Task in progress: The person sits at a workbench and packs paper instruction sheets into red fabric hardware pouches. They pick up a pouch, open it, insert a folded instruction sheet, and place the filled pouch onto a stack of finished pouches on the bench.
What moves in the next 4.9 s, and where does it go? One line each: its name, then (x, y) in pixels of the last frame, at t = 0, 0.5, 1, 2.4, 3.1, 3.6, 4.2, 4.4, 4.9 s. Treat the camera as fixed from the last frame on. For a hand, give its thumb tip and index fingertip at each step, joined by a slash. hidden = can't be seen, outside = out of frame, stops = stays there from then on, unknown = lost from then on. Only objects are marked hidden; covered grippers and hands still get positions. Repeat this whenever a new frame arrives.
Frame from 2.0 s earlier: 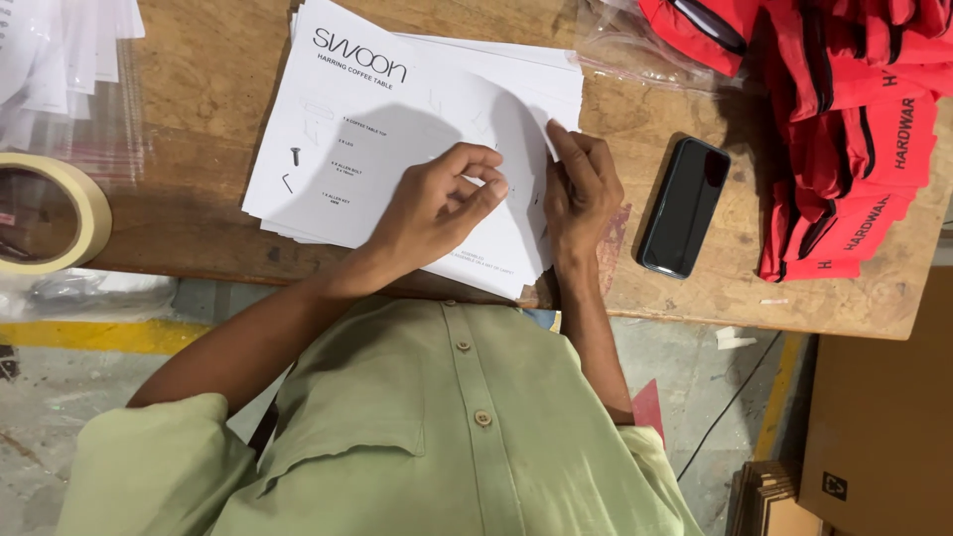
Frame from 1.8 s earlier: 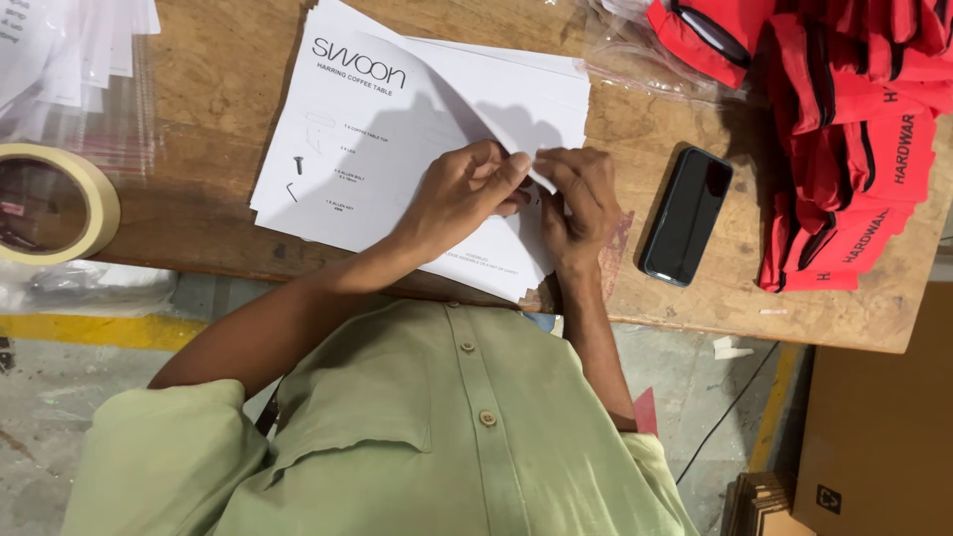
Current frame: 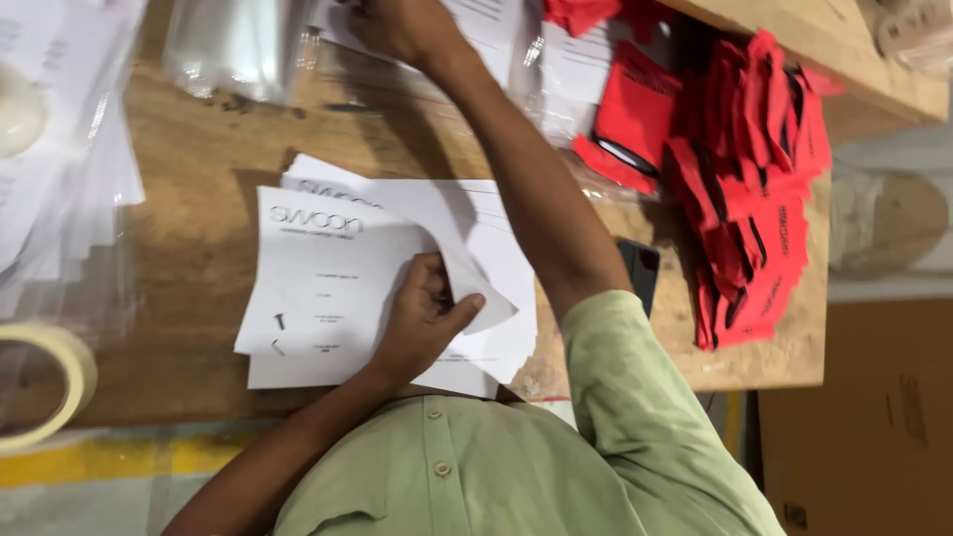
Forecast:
Swoon coffee table instruction booklet: (372, 290) (377, 299) (384, 307) (414, 298) (415, 286) (389, 285) (383, 271) (380, 267) (366, 277)
red fabric hardware pouch: (633, 116) (633, 116) (633, 116) (906, 297) hidden hidden hidden hidden hidden
Swoon wood care sheet: (465, 27) (454, 36) (457, 24) outside stops
left hand: (482, 304)/(466, 268) (479, 302)/(461, 268) (481, 299)/(462, 270) (494, 297)/(478, 263) (497, 285)/(480, 245) (482, 289)/(470, 253) (480, 283)/(467, 242) (478, 281)/(465, 242) (475, 286)/(460, 247)

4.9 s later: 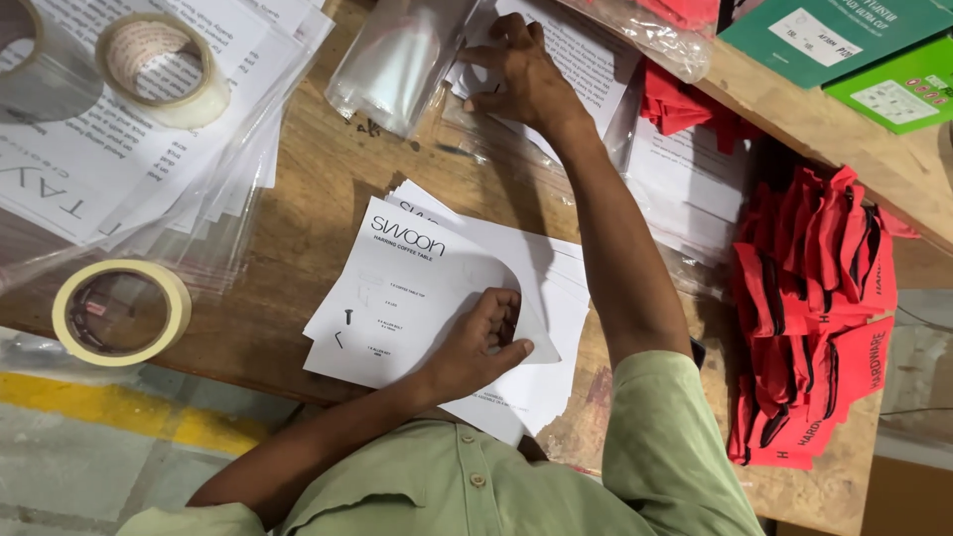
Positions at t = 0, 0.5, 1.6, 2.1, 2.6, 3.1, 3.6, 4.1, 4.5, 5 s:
Swoon wood care sheet: (554, 71) (553, 74) (549, 75) (573, 67) (584, 270) (574, 287) (577, 282) (573, 280) (569, 266) (618, 265)
Swoon wood care sheet: hidden hidden hidden hidden hidden hidden hidden (515, 346) (514, 304) (541, 284)
left hand: (529, 345)/(523, 306) (529, 345)/(522, 306) (527, 345)/(519, 305) (520, 333)/(503, 279) (507, 304)/(518, 306) (523, 302)/(513, 320) (511, 306)/(521, 318) (513, 311)/(522, 311) (522, 318)/(524, 315) (523, 327)/(521, 325)
right hand: (473, 116)/(460, 60) (498, 65)/(486, 32) (503, 51)/(507, 49) (535, 91)/(527, 84) (533, 387)/(512, 377) (514, 400)/(533, 344) (510, 390)/(525, 331) (533, 382)/(530, 335) (515, 369)/(547, 308) (639, 305)/(642, 284)

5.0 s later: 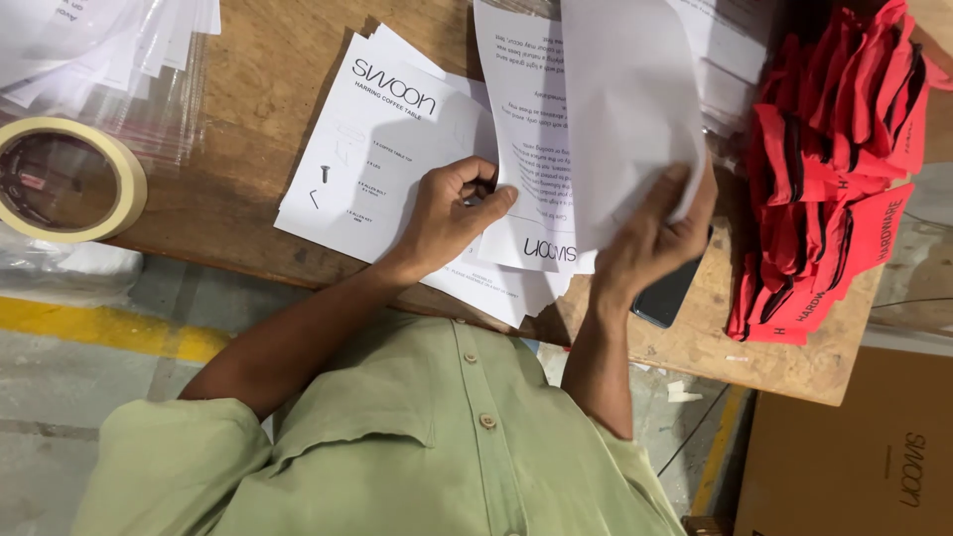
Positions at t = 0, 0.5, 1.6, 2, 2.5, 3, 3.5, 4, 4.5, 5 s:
Swoon coffee table instruction booklet: (410, 171) (345, 209) (407, 163) (419, 157) (407, 151) (406, 159) (351, 108) (454, 181) (489, 216) (484, 219)
Swoon wood care sheet: (633, 119) (376, 79) outside outside outside stops
Swoon wood care sheet: (536, 141) (585, 140) (628, 144) (601, 129) (565, 134) (558, 151) (507, 190) (594, 220) hidden hidden
left hand: (514, 195)/(512, 194) (483, 233)/(490, 205) (514, 212)/(507, 209) (518, 201)/(507, 196) (506, 197)/(501, 194) (477, 178)/(472, 173) (466, 118)/(468, 99) (583, 175)/(577, 175) (436, 124)/(403, 6) (426, 108)/(442, 78)
right hand: (654, 167)/(661, 141) (431, 226)/(400, 142) (530, 163)/(512, 100) (506, 18)/outside outside (603, 240)/(649, 214) (569, 235)/(627, 177) (595, 246)/(619, 228) (580, 253)/(626, 217) (604, 249)/(634, 221)

